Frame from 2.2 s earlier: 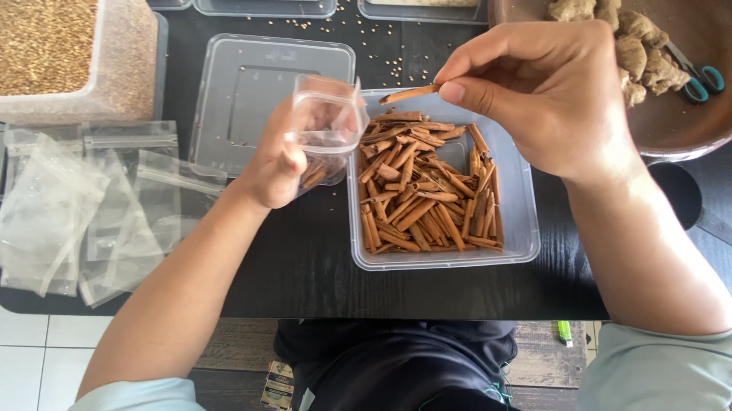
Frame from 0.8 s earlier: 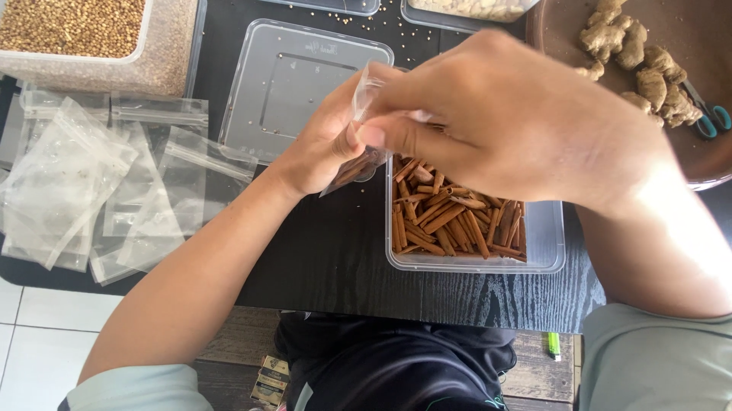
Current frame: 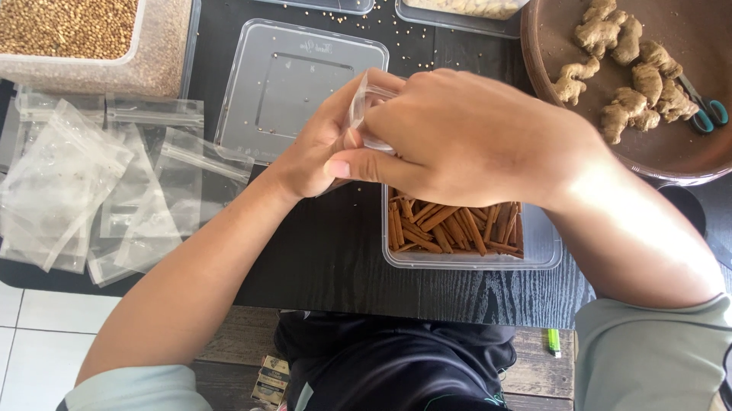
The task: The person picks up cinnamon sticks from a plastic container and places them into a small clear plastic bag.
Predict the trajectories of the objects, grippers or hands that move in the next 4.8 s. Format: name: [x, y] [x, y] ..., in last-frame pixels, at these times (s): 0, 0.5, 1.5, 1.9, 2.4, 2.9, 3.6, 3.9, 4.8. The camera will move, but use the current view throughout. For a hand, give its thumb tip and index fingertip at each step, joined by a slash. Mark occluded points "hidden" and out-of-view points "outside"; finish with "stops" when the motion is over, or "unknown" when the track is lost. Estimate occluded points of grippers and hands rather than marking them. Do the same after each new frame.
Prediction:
small clear zip bag: [364, 120] [379, 123] [359, 103] [356, 104] [361, 107] [362, 107] [365, 108] [366, 109] [374, 111]
left hand: [357, 136]/[411, 104] [359, 138]/[412, 95] [390, 141]/[402, 90] [391, 145]/[399, 92] [394, 148]/[403, 96] [394, 145]/[402, 89] [395, 149]/[403, 93] [395, 149]/[405, 93] [399, 155]/[408, 96]
right hand: [334, 170]/[429, 173] [407, 156]/[379, 118] [484, 159]/[488, 130] [446, 196]/[422, 182] [430, 223]/[401, 193] [439, 177]/[457, 178] [455, 152]/[448, 143] [468, 146]/[450, 140] [447, 162]/[439, 139]

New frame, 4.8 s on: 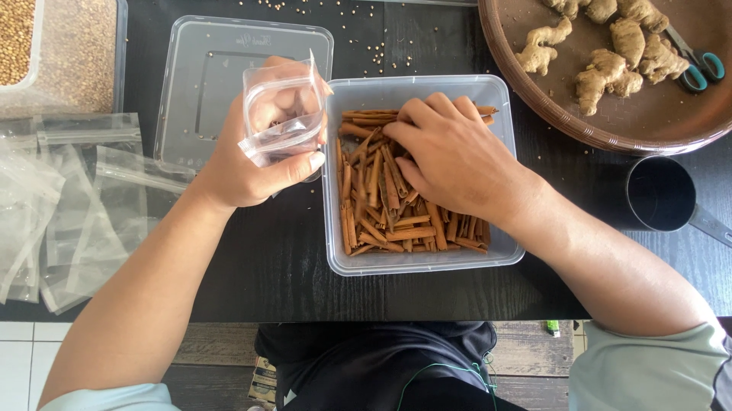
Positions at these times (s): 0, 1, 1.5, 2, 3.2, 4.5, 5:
small clear zip bag: [284, 114] [284, 114] [284, 115] [288, 115] [276, 126] [261, 141] [267, 145]
cinnamon stick: hidden hidden hidden hidden [377, 124] [268, 116] hidden
left hand: [322, 159]/[322, 92] [323, 155]/[320, 91] [324, 157]/[322, 93] [324, 157]/[324, 90] [240, 172]/[317, 84] [226, 173]/[303, 110] [242, 170]/[325, 90]
right hand: [397, 155]/[389, 130] [410, 121]/[428, 129] [394, 164]/[392, 152] [396, 163]/[403, 155] [398, 123]/[389, 116] [277, 91]/[300, 113] [330, 113]/[319, 144]

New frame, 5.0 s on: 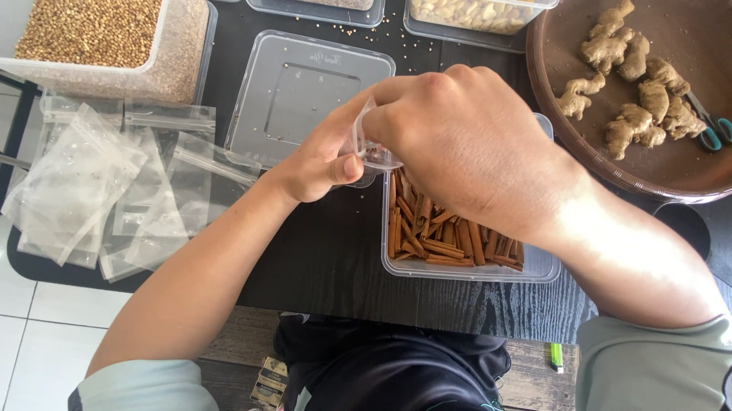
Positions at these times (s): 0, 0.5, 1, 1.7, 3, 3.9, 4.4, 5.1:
small clear zip bag: [368, 146] [361, 147] [367, 139] [363, 136] [378, 136] [392, 132] [390, 124] [391, 125]
left hand: [358, 162]/[414, 107] [357, 165]/[415, 103] [361, 162]/[410, 128] [343, 159]/[412, 122] [366, 159]/[410, 119] [375, 148]/[418, 113] [375, 136]/[413, 105] [372, 135]/[415, 101]
right hand: [415, 127]/[403, 152] [418, 121]/[419, 155] [379, 145]/[416, 164] [344, 157]/[388, 183] [350, 183]/[374, 163] [458, 163]/[458, 159] [437, 234]/[432, 223] [423, 241]/[426, 224]

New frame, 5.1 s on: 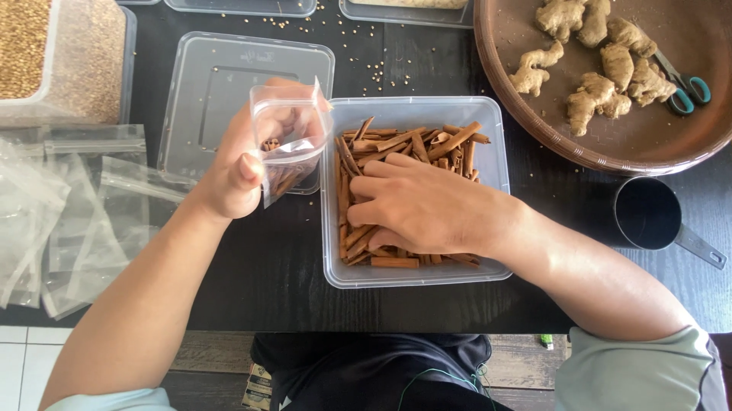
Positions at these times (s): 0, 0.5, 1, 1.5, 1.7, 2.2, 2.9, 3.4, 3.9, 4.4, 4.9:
left hand: [251, 159]/[325, 105] [245, 169]/[313, 160] [252, 171]/[323, 114] [255, 170]/[325, 115] [252, 170]/[324, 110] [254, 169]/[323, 113] [253, 166]/[321, 109] [250, 167]/[320, 113] stops
right hand: [370, 248]/[372, 229] [369, 200]/[373, 191] [367, 196]/[383, 199] [377, 168]/[359, 141] [383, 157]/[358, 138] [378, 167]/[381, 167] [386, 223]/[408, 189] [456, 175]/[441, 169] [396, 175]/[414, 171] [398, 163]/[415, 151] [405, 200]/[410, 203]

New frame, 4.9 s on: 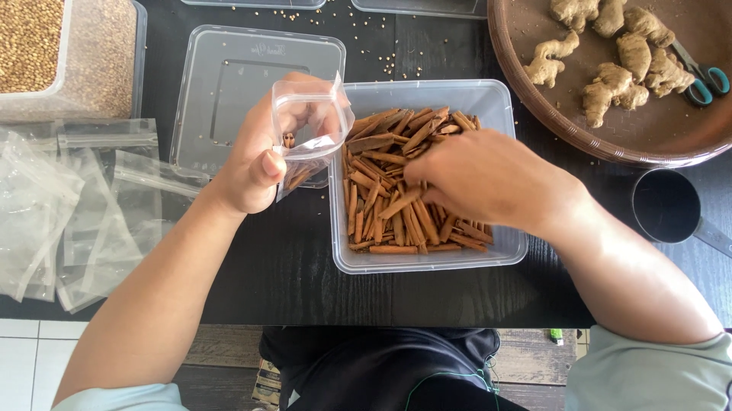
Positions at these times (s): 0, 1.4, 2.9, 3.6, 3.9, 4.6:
small clear zip bag: [310, 131] [312, 133] [310, 132] [305, 132] [302, 131] [293, 142]
cinnamon stick: hidden hidden hidden [383, 131] [390, 120] [294, 110]
left hand: [276, 158]/[342, 106] [278, 160]/[339, 107] [277, 159]/[339, 104] [265, 152]/[342, 108] [257, 157]/[342, 101] [253, 166]/[335, 107]
right hand: [419, 192]/[423, 195] [424, 163]/[423, 154] [396, 188]/[423, 190] [404, 140]/[395, 132] [407, 134]/[406, 123] [320, 88]/[316, 100]

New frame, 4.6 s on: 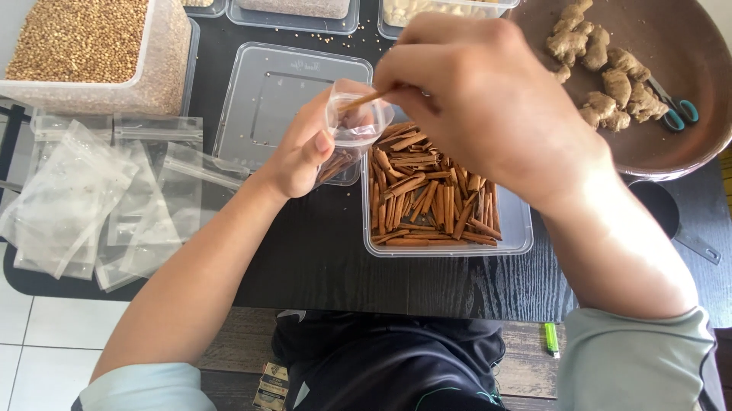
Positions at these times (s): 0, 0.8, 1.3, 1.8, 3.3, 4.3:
small clear zip bag: [353, 129] [339, 143] [337, 144] [344, 126] [356, 122] [356, 117]
cinnamon stick: [364, 99] [344, 117] hidden hidden hidden hidden
left hand: [331, 140]/[382, 106] [325, 135]/[369, 112] [330, 137]/[357, 129] [330, 134]/[376, 109] [335, 135]/[382, 103] [336, 126]/[379, 102]
right hand: [385, 84]/[384, 92] [335, 115]/[344, 111] [367, 97]/[377, 128] [325, 137]/[390, 165] [421, 103]/[415, 80] [419, 161]/[438, 152]

